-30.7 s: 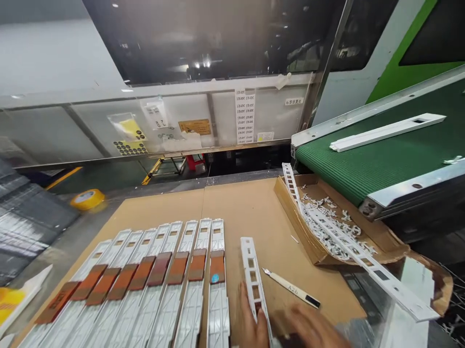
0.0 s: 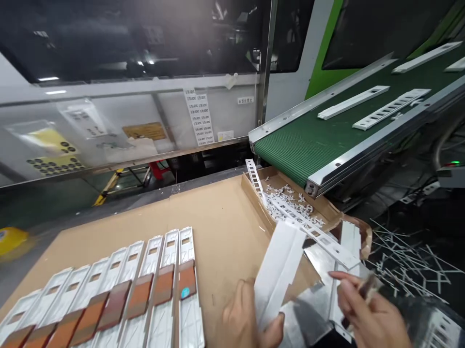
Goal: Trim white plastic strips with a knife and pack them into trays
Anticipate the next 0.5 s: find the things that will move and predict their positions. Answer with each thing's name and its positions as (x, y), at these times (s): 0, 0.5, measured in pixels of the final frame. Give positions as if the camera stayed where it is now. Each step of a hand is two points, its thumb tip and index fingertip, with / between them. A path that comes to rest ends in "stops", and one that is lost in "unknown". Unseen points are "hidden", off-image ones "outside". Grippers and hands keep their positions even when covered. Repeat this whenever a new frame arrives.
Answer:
white plastic strip with one window: (275, 280) (251, 302)
trimming knife with cream handle: (361, 296) (278, 288)
right hand: (339, 279)/(331, 272) (260, 280)/(263, 264)

